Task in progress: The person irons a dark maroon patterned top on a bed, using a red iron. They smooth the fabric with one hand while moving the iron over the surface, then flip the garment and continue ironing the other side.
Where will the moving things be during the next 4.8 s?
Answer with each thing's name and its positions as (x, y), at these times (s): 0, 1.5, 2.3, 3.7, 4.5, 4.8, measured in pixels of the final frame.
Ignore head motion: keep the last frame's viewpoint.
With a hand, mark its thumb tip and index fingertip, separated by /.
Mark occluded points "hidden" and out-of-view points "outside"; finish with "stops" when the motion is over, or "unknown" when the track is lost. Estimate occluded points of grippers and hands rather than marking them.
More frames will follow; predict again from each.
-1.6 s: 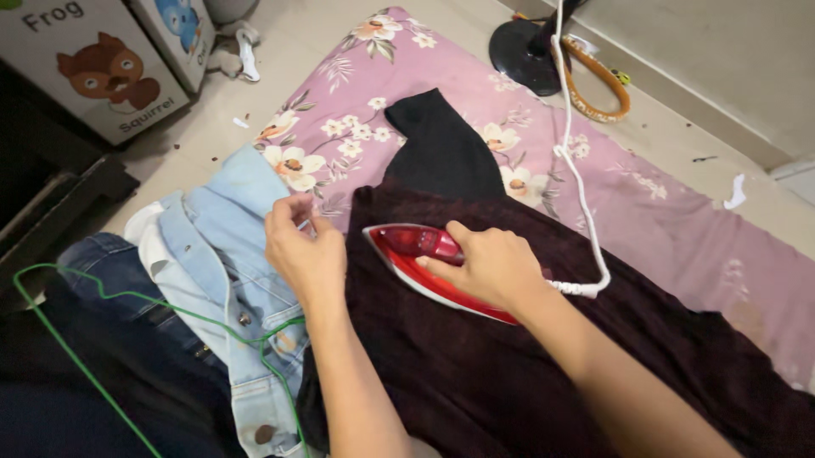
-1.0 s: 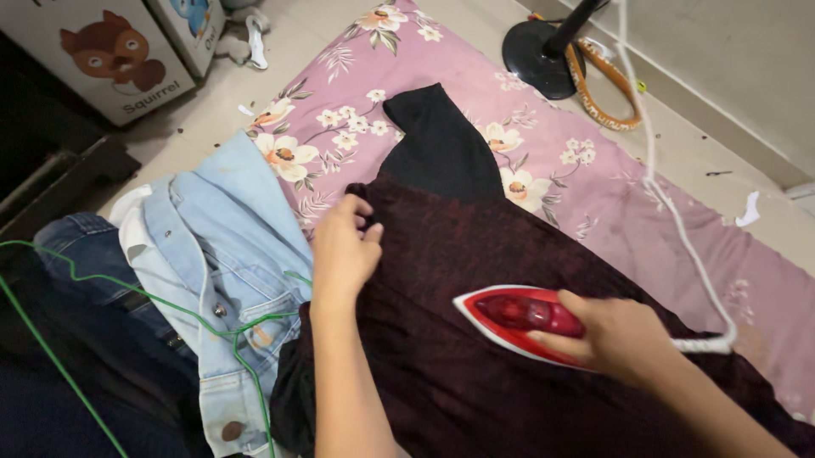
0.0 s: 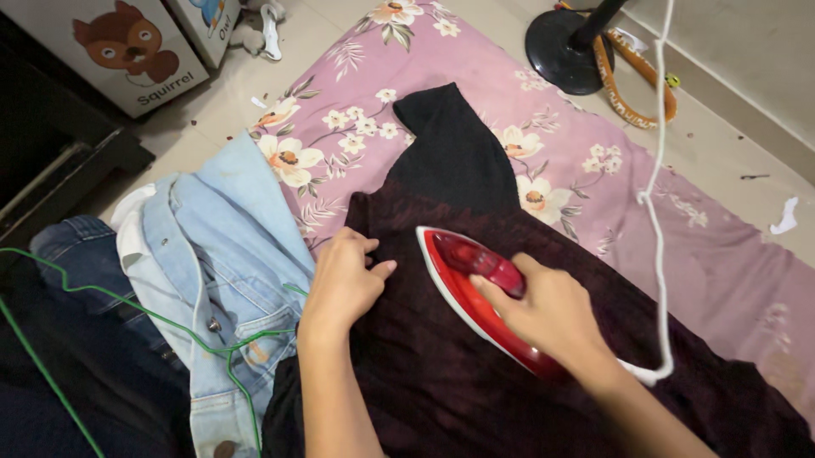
red iron: (494, 299) (587, 342) (671, 367) (632, 318) (629, 324) (667, 364)
dark maroon top with black sleeves: (490, 356) (550, 393) (550, 393) (550, 393) (550, 393) (539, 396)
left hand: (391, 264)/(372, 243) (498, 275)/(475, 229) (495, 273)/(472, 228) (556, 449)/(568, 431) (407, 290)/(377, 273) (395, 292)/(383, 285)
right hand: (478, 282)/(511, 287) (573, 306)/(612, 325) (656, 343)/(681, 339) (617, 305)/(643, 299) (614, 290)/(641, 297) (656, 334)/(678, 345)

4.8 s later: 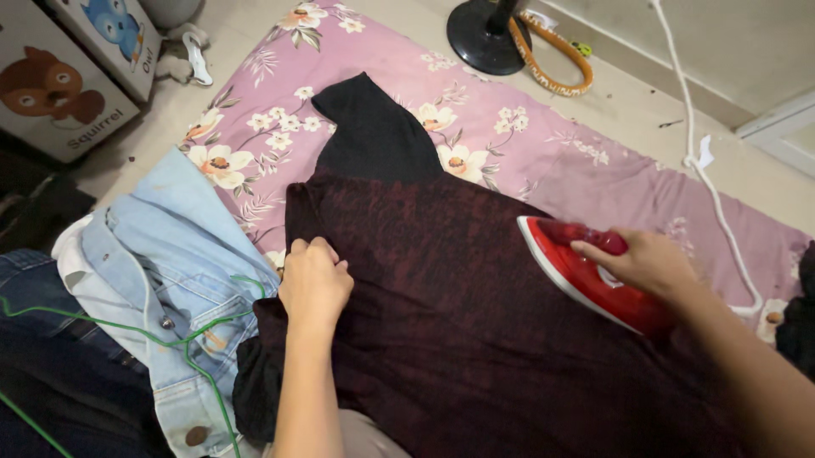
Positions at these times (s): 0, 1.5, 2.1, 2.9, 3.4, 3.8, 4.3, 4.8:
red iron: (596, 275) (566, 331) (462, 298) (546, 314) (511, 304) (608, 312) (533, 269) (551, 275)
dark maroon top with black sleeves: (478, 318) (476, 331) (477, 340) (491, 333) (489, 342) (490, 330) stops
left hand: (344, 263)/(331, 259) (327, 242)/(332, 229) (332, 243)/(327, 228) (351, 240)/(340, 224) (377, 226)/(372, 203) (430, 246)/(414, 206) (440, 258)/(410, 208) (440, 256)/(406, 210)
right hand: (579, 250)/(605, 258) (547, 342)/(563, 311) (436, 307)/(468, 285) (530, 329)/(560, 300) (487, 310)/(520, 284) (591, 307)/(624, 297) (512, 248)/(551, 250) (526, 254)/(558, 254)

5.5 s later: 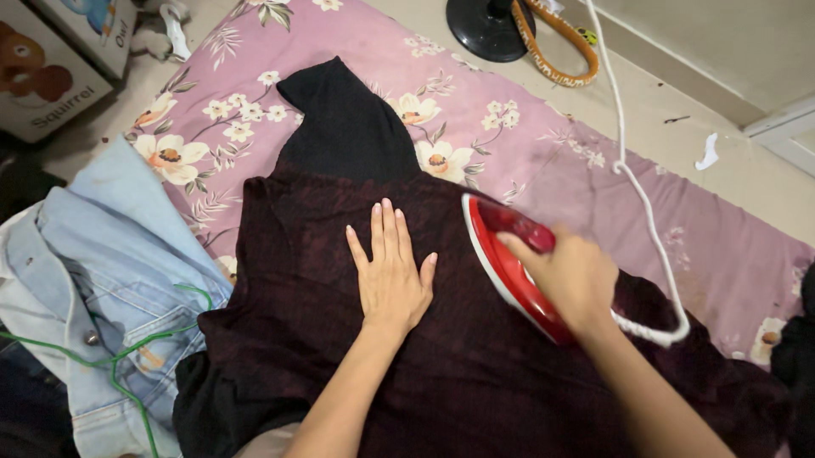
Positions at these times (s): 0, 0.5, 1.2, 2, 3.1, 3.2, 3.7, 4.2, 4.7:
red iron: (521, 265) (525, 249) (569, 274) (590, 343) (578, 318) (602, 330) (537, 273) (533, 255) (645, 329)
right hand: (502, 241)/(542, 244) (500, 220)/(534, 223) (552, 247)/(591, 261) (563, 330)/(605, 328) (559, 299)/(596, 306) (583, 311)/(622, 312) (522, 251)/(559, 253) (507, 224)/(536, 229) (624, 302)/(664, 311)

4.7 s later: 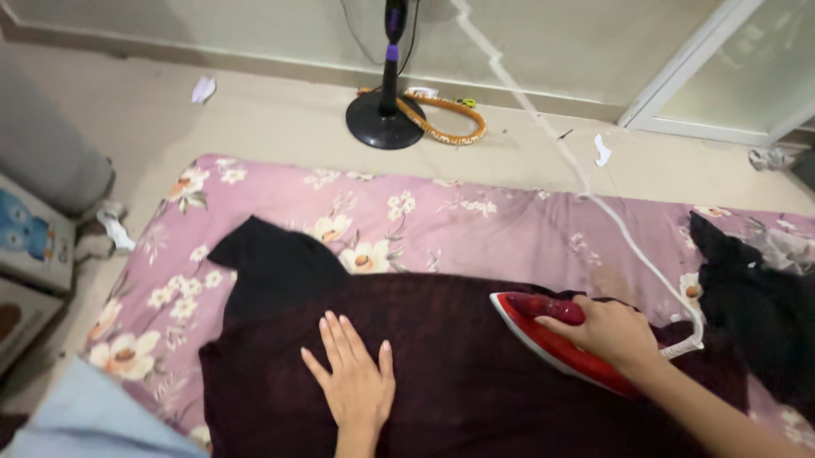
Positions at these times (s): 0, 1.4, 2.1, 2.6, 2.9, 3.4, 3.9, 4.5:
red iron: (570, 338) (557, 337) (567, 364) (534, 347) (500, 315) (552, 398) (536, 275) (542, 240)
left hand: (385, 342)/(338, 317) (391, 346)/(348, 314) (387, 349)/(343, 317) (386, 349)/(341, 318) (383, 347)/(338, 315) (381, 351)/(338, 318) (385, 353)/(342, 319) (376, 357)/(336, 323)
right hand: (542, 323)/(581, 316) (523, 321)/(559, 322) (524, 349)/(553, 347) (498, 337)/(535, 329) (466, 295)/(504, 299) (524, 422)/(547, 389) (506, 264)/(543, 264) (533, 260)/(555, 244)

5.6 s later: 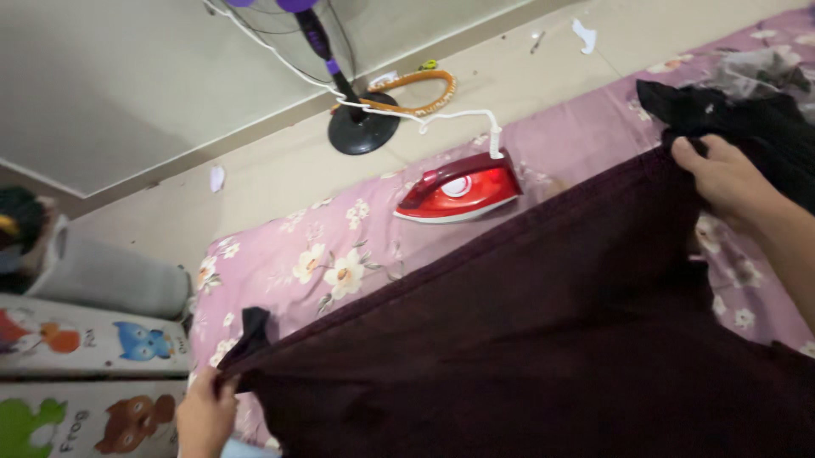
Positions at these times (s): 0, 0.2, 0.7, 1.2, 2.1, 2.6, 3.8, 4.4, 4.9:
dark maroon top with black sleeves: (522, 331) (489, 331) (445, 344) (483, 365) (501, 379) (485, 355) (499, 351) (483, 363) (489, 374)
left hand: (235, 376)/(221, 373) (160, 398)/(154, 397) (202, 393)/(147, 377) outside/(439, 404) (444, 457)/(436, 448) outside (359, 412)/(347, 410) (351, 437)/(342, 433) (345, 441)/(329, 426)
right hand: (679, 143)/(677, 151) (622, 147)/(629, 137) (529, 177)/(536, 160) (608, 316)/(631, 303) (567, 243)/(553, 199) (619, 278)/(618, 260) (600, 236)/(597, 227) (561, 241)/(569, 235) (583, 214)/(581, 208)

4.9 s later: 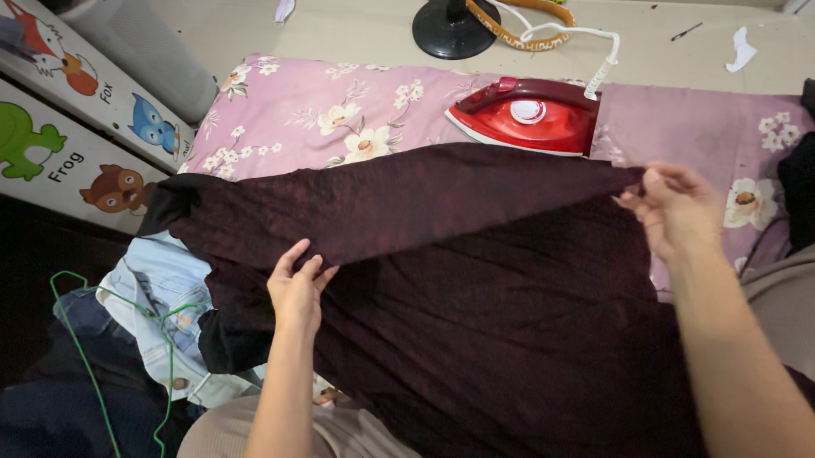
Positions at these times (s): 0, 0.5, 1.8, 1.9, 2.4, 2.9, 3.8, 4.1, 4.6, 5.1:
red iron: (527, 118) (527, 118) (515, 102) (514, 102) (528, 170) (541, 190) (543, 239) (573, 175) (575, 213) (607, 209)
dark maroon top with black sleeves: (465, 280) (458, 290) (441, 263) (441, 263) (441, 263) (441, 263) (441, 263) (441, 263) (399, 267) (401, 260)
left hand: (317, 258)/(309, 241) (316, 290)/(294, 263) (426, 257)/(386, 227) (423, 259)/(382, 228) (421, 266)/(371, 234) (408, 281)/(341, 244) (402, 285)/(334, 247) (412, 281)/(345, 241) (509, 155)/(514, 149) (590, 137)/(587, 134)
right hand: (650, 174)/(652, 168) (651, 274)/(645, 274) (500, 94)/(519, 69) (504, 94)/(520, 72) (517, 164)/(531, 145) (513, 188)/(556, 174) (532, 252)/(566, 226) (546, 171)/(588, 159) (553, 232)/(578, 206) (568, 230)/(600, 208)

